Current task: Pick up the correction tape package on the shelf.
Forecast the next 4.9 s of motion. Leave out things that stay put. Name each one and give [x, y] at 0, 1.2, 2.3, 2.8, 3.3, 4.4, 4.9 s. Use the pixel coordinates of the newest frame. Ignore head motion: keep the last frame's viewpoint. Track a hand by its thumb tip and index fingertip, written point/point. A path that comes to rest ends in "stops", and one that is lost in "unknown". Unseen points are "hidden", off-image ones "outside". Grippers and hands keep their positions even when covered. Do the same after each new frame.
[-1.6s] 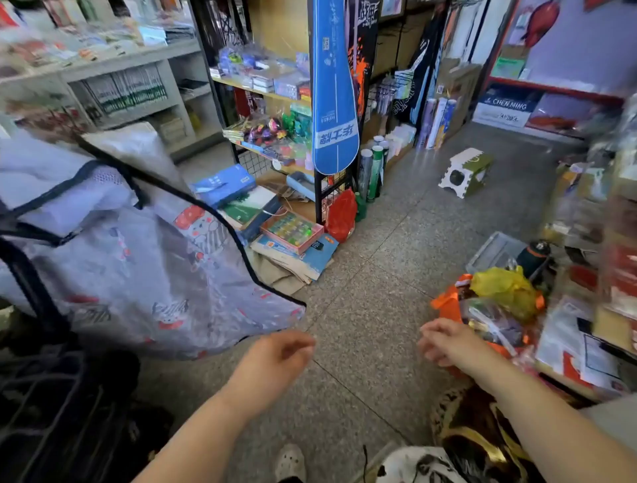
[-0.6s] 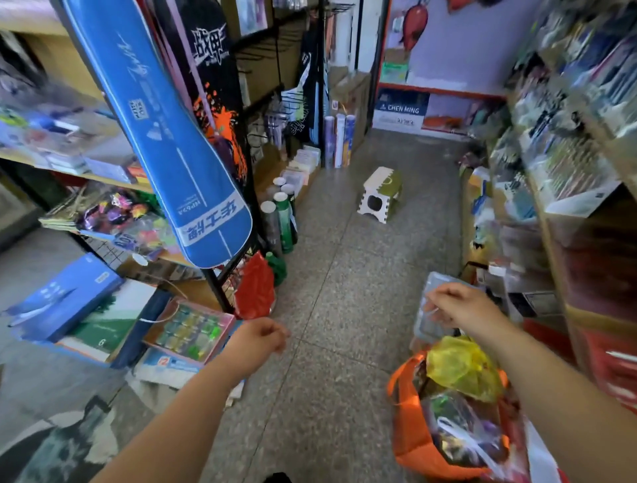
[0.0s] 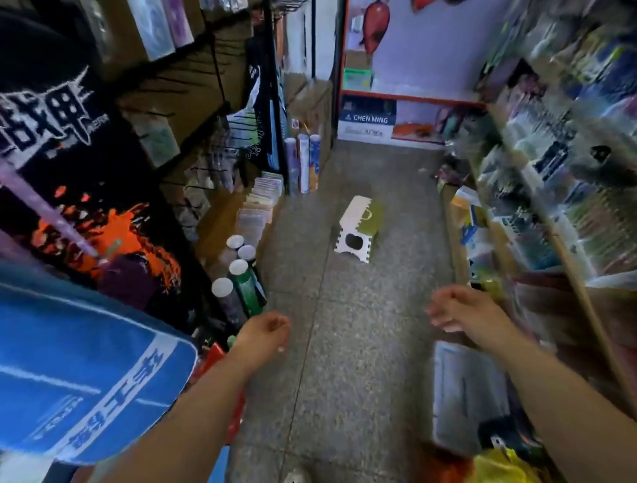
left hand: [286, 325]/[293, 332] [289, 115]/[293, 110] [261, 133]/[263, 123] [264, 200]/[268, 194] [273, 214]/[280, 209] [267, 228]/[270, 227] [241, 242]/[230, 253]
right hand: [430, 295]/[428, 302] [338, 93]/[335, 90] [256, 121]/[259, 116] [254, 196]/[257, 194] [261, 198]/[265, 198] [257, 213]/[258, 216] [246, 230]/[244, 234]

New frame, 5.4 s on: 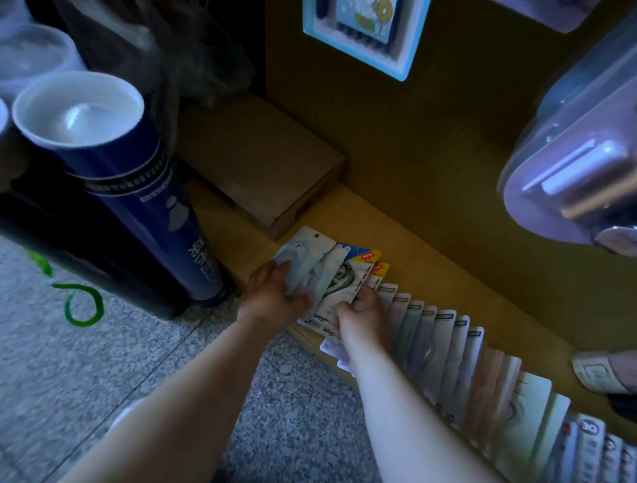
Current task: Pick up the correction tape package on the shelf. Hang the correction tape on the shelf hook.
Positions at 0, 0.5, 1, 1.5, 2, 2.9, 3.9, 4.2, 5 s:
pale blue correction tape pack: [301, 256] [304, 262] [304, 270] [310, 306] hidden hidden hidden hidden hidden
pale blue correction tape pack: [320, 279] [319, 282] [319, 280] [335, 303] hidden hidden hidden hidden hidden
green correction tape pack marked 30: [344, 282] [341, 281] [338, 276] [360, 293] hidden hidden hidden hidden hidden
left hand: [315, 290]/[288, 254] [295, 277]/[290, 266] [296, 278]/[290, 264] [306, 306]/[277, 283] unknown
right hand: [337, 307]/[340, 285] [342, 297]/[335, 283] [312, 303]/[324, 266] [345, 322]/[331, 293] unknown

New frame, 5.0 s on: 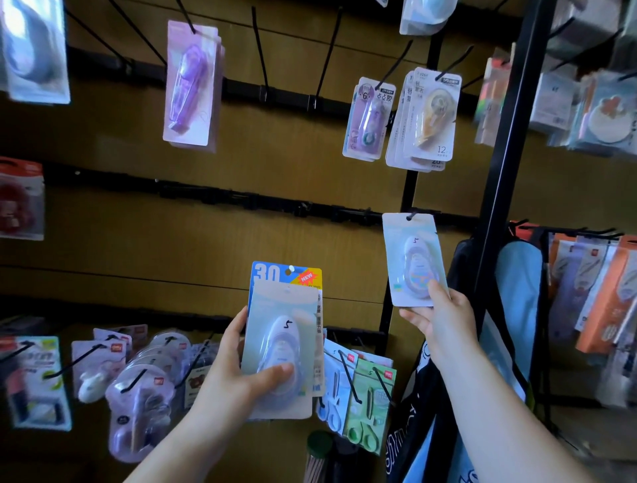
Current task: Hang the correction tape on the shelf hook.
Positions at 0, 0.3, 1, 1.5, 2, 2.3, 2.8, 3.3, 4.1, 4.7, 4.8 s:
pale blue correction tape pack: [414, 260] [400, 251] [377, 244] [377, 244] [377, 244] [377, 244] [377, 244] [377, 244] hidden hidden hidden
pale blue correction tape pack: [281, 351] [275, 350] [280, 343] [299, 334] [415, 280] [420, 257] [403, 256] [393, 252] [399, 236] stops
green correction tape pack marked 30: [287, 324] [282, 322] [280, 322] [270, 325] [283, 327] [292, 326] [287, 322] [274, 315] [365, 269] [364, 264] [363, 264]
left hand: [292, 373]/[263, 301] [288, 372]/[258, 300] [297, 377]/[273, 311] [296, 369]/[269, 316] [281, 355]/[264, 316] [300, 355]/[275, 317] [287, 346]/[270, 316] [274, 343]/[254, 308] [346, 295]/[345, 290] [348, 283]/[345, 292] [347, 282]/[344, 290]
right hand: [426, 279]/[416, 280] [409, 268]/[410, 270] [301, 341]/[310, 340] [317, 335]/[311, 339] [437, 286]/[433, 277] [449, 260]/[444, 250] [428, 260]/[423, 255] [416, 268]/[416, 263] [394, 253]/[391, 269] [393, 250]/[386, 266] [391, 249]/[384, 266]

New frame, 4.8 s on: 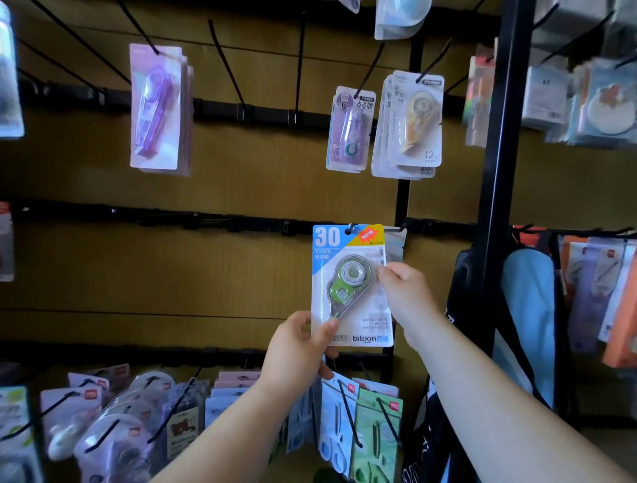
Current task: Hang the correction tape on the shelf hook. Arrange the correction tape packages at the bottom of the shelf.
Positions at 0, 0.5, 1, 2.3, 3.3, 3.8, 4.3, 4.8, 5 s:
green correction tape pack marked 30: [351, 286] [343, 275] [335, 269] stops
left hand: [333, 309]/[330, 318] [326, 304]/[328, 326] [322, 332]/[331, 354] outside outside outside outside outside outside
right hand: [382, 267]/[376, 286] [369, 265]/[368, 277] [361, 305]/[365, 320] outside outside outside outside outside outside

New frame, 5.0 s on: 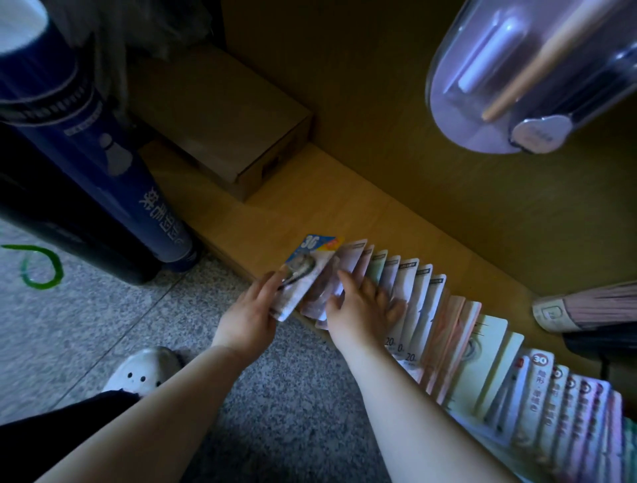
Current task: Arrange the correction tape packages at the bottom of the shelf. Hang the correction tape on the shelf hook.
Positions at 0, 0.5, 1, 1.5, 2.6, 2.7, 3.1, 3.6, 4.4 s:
green correction tape pack marked 30: [299, 272] [303, 281] [299, 288] [294, 291] hidden hidden hidden hidden hidden
lavender Moon correction tape pack: [333, 277] [326, 263] [315, 275] [306, 277] hidden hidden hidden hidden hidden
pink Moon correction tape pack: [358, 271] [347, 262] [324, 272] [319, 276] hidden hidden hidden hidden hidden
left hand: [274, 310]/[278, 267] [293, 299]/[298, 300] [298, 302]/[314, 307] [298, 306]/[311, 300] unknown
right hand: [333, 288]/[338, 263] [319, 298]/[332, 264] [314, 302]/[319, 270] [307, 318]/[318, 263] unknown

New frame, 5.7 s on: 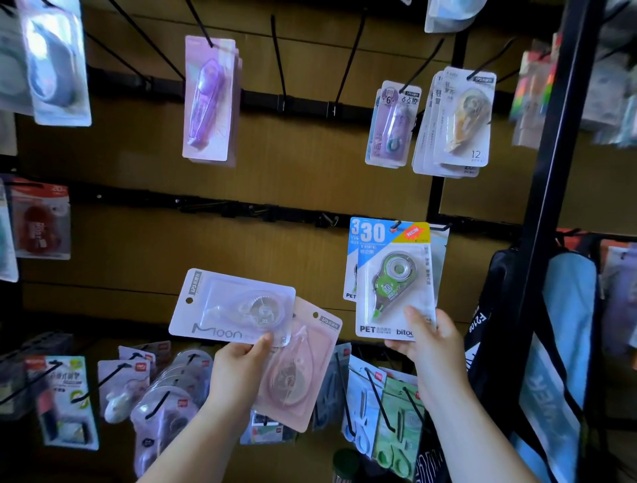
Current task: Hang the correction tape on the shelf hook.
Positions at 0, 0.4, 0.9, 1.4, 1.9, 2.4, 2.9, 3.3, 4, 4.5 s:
green correction tape pack marked 30: [395, 280] [380, 269] [360, 262] stops
lavender Moon correction tape pack: [234, 308] [239, 298] [234, 290] [229, 297] [217, 301] [265, 272] [337, 269] [351, 269] stops
pink Moon correction tape pack: [297, 364] [301, 361] [297, 359] [284, 376] [273, 385] [277, 394] [259, 372] stops
left hand: [268, 328]/[268, 360] [274, 322]/[259, 360] [270, 316]/[267, 347] [264, 324]/[252, 359] [263, 337]/[261, 356] [262, 351]/[266, 345] [243, 338]/[246, 336] stops
right hand: [405, 306]/[403, 306] [394, 291]/[396, 292] [369, 311]/[381, 305] [295, 294]/[293, 300] [284, 288]/[281, 274] [311, 282]/[309, 281] [373, 293]/[375, 291] [382, 296]/[384, 294] [376, 299]/[377, 294] [376, 296]/[376, 296]

